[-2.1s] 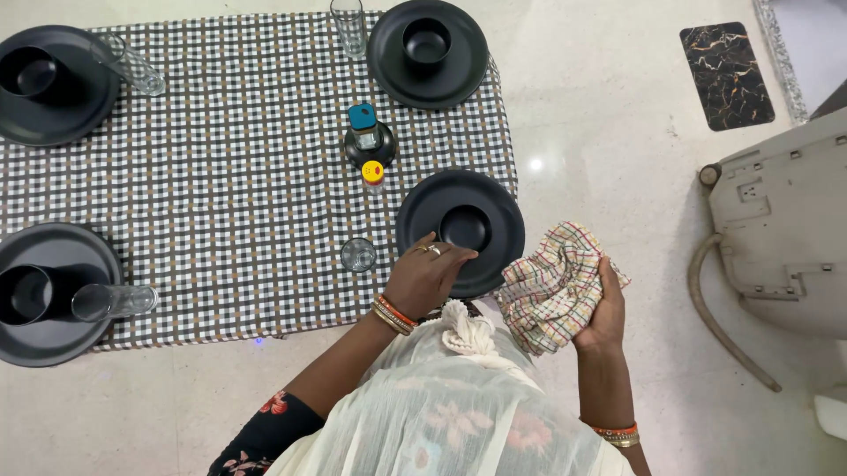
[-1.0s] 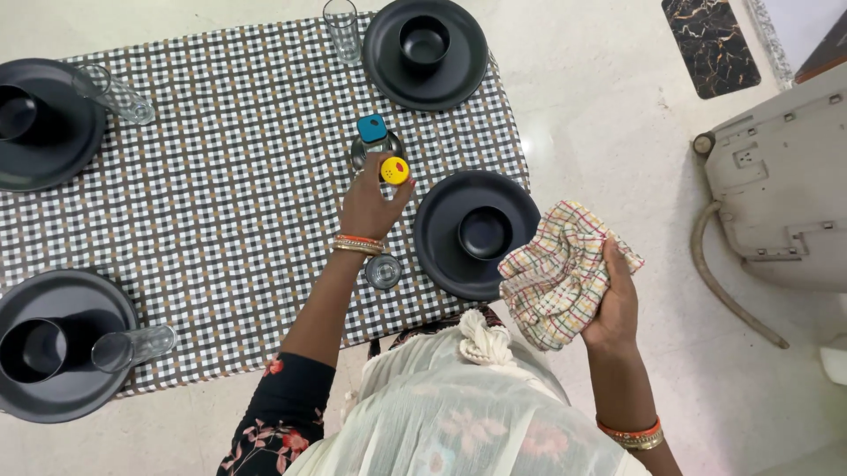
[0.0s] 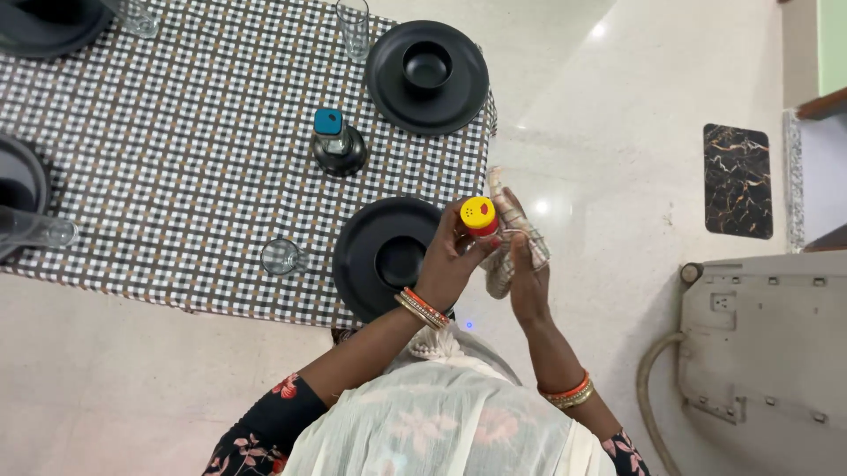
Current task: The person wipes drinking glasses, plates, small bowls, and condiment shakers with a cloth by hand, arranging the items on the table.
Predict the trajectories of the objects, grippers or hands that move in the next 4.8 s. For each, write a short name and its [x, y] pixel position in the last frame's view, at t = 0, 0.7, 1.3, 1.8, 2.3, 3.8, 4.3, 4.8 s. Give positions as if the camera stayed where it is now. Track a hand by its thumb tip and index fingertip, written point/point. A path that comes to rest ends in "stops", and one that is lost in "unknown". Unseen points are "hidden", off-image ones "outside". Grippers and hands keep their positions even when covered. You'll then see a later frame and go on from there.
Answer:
cream checkered cloth: [512, 238] [536, 257] [539, 266] [517, 258] [505, 273] [476, 262] [494, 265] [514, 261]
yellow-capped shaker: [478, 222] [555, 278] [515, 260] [509, 279] [480, 254] [447, 240] [413, 228] [333, 181]
left hand: [499, 241]/[486, 206] [544, 284]/[566, 251] [510, 280]/[506, 238] [506, 300]/[513, 254] [495, 272]/[487, 219] [464, 258]/[437, 224] [436, 239]/[405, 210] [349, 185]/[324, 168]
right hand: [526, 230]/[511, 206] [565, 251]/[551, 239] [562, 247]/[543, 229] [564, 258]/[532, 238] [512, 273]/[508, 233] [485, 261]/[482, 223] [529, 252]/[518, 238] [551, 251]/[533, 252]

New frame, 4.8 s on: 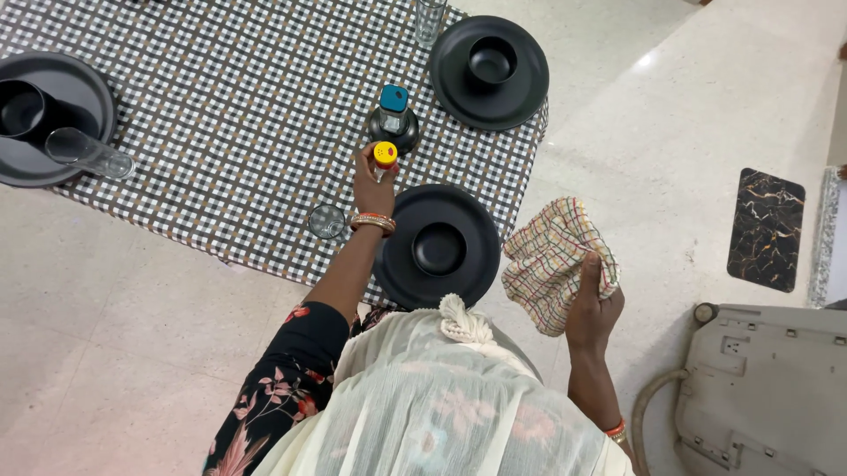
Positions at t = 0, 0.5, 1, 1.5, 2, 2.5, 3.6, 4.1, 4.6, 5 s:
cream checkered cloth: [556, 263] [545, 259] [541, 258] [566, 263] [607, 249] [673, 233] [607, 158] [611, 95] [678, 64] [645, 116]
blue-capped glass shaker: [393, 108] [393, 108] [393, 108] [393, 108] [393, 108] [393, 108] [406, 103] [586, 122] [629, 84] [632, 74]
left hand: [398, 166]/[378, 145] [391, 169]/[373, 146] [402, 171]/[371, 136] [432, 187]/[392, 147] [472, 214]/[455, 184] [538, 174]/[530, 157] [426, 102]/[394, 84] [602, 118]/[577, 58] [660, 90]/[626, 56] [657, 72]/[620, 55]
right hand: [597, 258]/[576, 258] [584, 258]/[566, 261] [575, 255]/[558, 260] [603, 257]/[589, 253] [667, 230]/[646, 218] [737, 208]/[709, 201] [645, 111]/[616, 119] [617, 128]/[605, 97] [695, 39]/[665, 30] [662, 85]/[636, 74]

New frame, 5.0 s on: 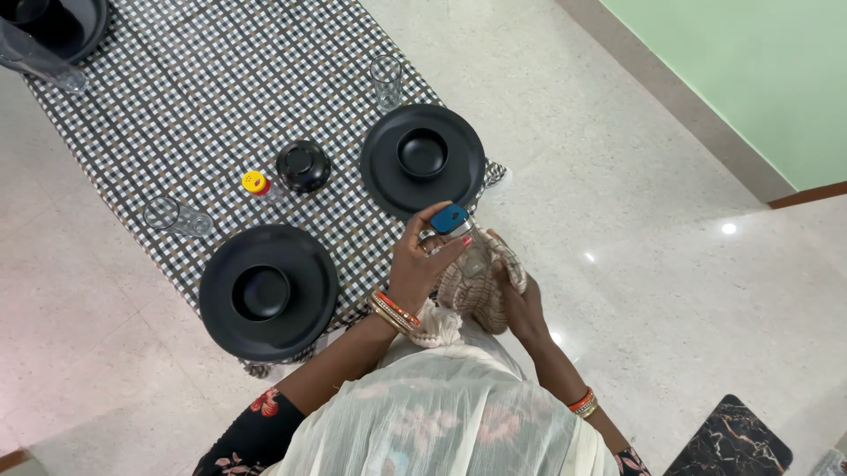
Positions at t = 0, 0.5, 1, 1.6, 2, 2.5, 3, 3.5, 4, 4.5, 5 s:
cream checkered cloth: [479, 280] [479, 280] [467, 229] [449, 224] [440, 226] [429, 282] [471, 269] [461, 265] [461, 262] [472, 267] [476, 237]
blue-capped glass shaker: [458, 233] [464, 240] [439, 238] [415, 221] [413, 224] [426, 234] [354, 224] [341, 230] stops
small black bowl: [303, 167] [303, 167] [303, 167] [303, 167] [303, 167] [303, 167] [303, 167] [303, 167] [303, 167] [311, 157] [443, 200]
left hand: [467, 244]/[452, 208] [456, 250]/[456, 200] [447, 256]/[440, 206] [422, 238]/[412, 194] [423, 238]/[422, 208] [412, 247]/[421, 203] [369, 238]/[351, 209] [359, 244]/[341, 215] [315, 192]/[307, 143] [331, 184]/[304, 131] [445, 252]/[439, 161]
right hand: [502, 261]/[499, 235] [496, 248]/[483, 228] [463, 232]/[462, 197] [440, 232]/[447, 194] [436, 230]/[436, 197] [458, 241]/[437, 238] [485, 239]/[486, 245] [477, 238]/[481, 241] [477, 238]/[482, 241] [493, 242]/[495, 248] [478, 212]/[479, 195]

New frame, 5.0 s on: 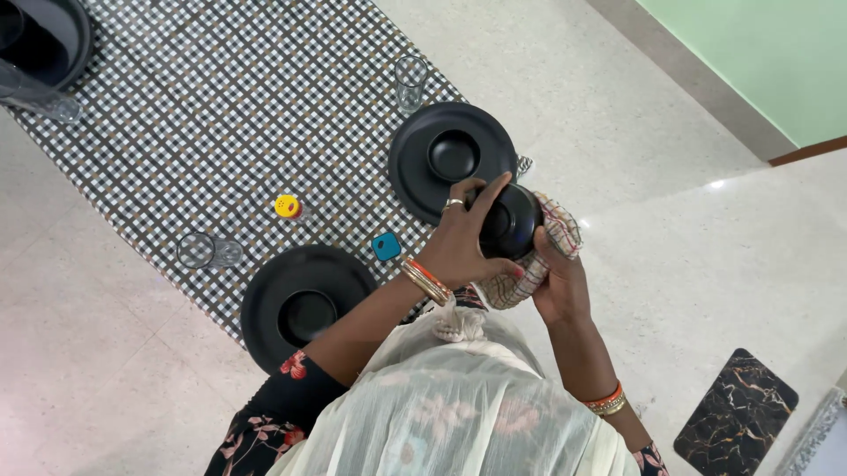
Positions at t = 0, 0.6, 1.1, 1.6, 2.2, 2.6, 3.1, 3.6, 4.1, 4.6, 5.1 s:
cream checkered cloth: [540, 254] [608, 241] [560, 232] [641, 266] [566, 313] [575, 313] [544, 287] [507, 321] [583, 306] [576, 306] [569, 304]
small black bowl: [507, 221] [553, 223] [597, 255] [608, 266] [597, 265] [577, 268] [549, 265] [537, 262] [425, 178] [347, 176] [340, 175]
left hand: [514, 274]/[501, 181] [521, 223]/[530, 215] [556, 298]/[581, 277] [584, 306]/[611, 285] [560, 302]/[592, 289] [543, 236]/[549, 206] [553, 244]/[566, 231] [550, 259]/[538, 215] [449, 192]/[411, 135] [375, 194]/[350, 147] [371, 189]/[343, 153]
right hand: [544, 230]/[536, 208] [592, 273]/[593, 239] [650, 231]/[604, 217] [635, 286]/[622, 255] [649, 282]/[625, 256] [636, 264]/[615, 247] [525, 314]/[543, 272] [515, 301]/[515, 272] [618, 300]/[609, 278] [605, 299]/[599, 288] [600, 295]/[596, 285]

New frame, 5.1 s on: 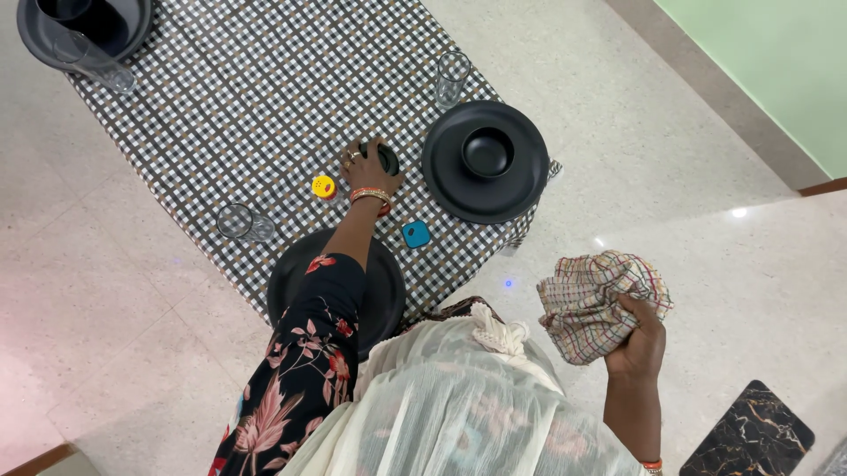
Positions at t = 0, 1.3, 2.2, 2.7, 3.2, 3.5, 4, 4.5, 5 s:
cream checkered cloth: [596, 304] [581, 291] [584, 295] [582, 295] [580, 294] [578, 293] [580, 293] [571, 283] [574, 255]
blue-capped glass shaker: [416, 235] [395, 198] [369, 156] stops
left hand: [403, 180]/[379, 142] [397, 213]/[400, 178] [370, 166]/[367, 134] [374, 167]/[369, 129] [369, 168]/[371, 127] [369, 169]/[371, 128] [380, 168]/[378, 118] [480, 227]/[491, 204] [485, 188]/[492, 165]
right hand: [629, 298]/[625, 287] [613, 283]/[605, 276] [612, 287]/[605, 278] [608, 285]/[602, 275] [607, 284]/[602, 274] [605, 284]/[600, 272] [607, 283]/[600, 274] [595, 277]/[590, 263] [601, 243]/[592, 232]

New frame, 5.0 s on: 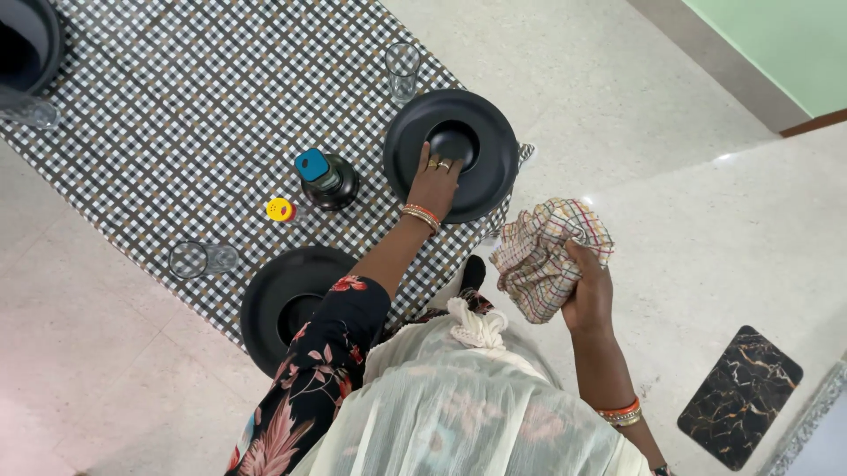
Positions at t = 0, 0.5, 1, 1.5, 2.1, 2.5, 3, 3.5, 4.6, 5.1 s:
cream checkered cloth: [548, 257] [560, 164] [553, 123] [543, 141] [527, 145] [502, 145] [481, 190] [499, 138] [504, 173] [506, 134]
small black bowl: [451, 147] [515, 162] [541, 160] [514, 173] [498, 156] [488, 171] [503, 158] [483, 161] [510, 157] [483, 151]
left hand: [454, 186]/[458, 161] [505, 169]/[503, 157] [536, 178]/[532, 161] [499, 169]/[508, 154] [493, 168]/[493, 149] [486, 184]/[487, 160] [503, 197]/[501, 171] [489, 193]/[496, 177] [514, 199]/[511, 175] [490, 194]/[493, 160]
right hand: [574, 243]/[565, 230] [546, 186]/[557, 146] [560, 126]/[537, 120] [522, 185]/[511, 156] [522, 114]/[497, 104] [493, 180]/[482, 161] [523, 123]/[492, 136] [498, 164]/[483, 152] [552, 107]/[503, 108] [496, 163]/[483, 139]

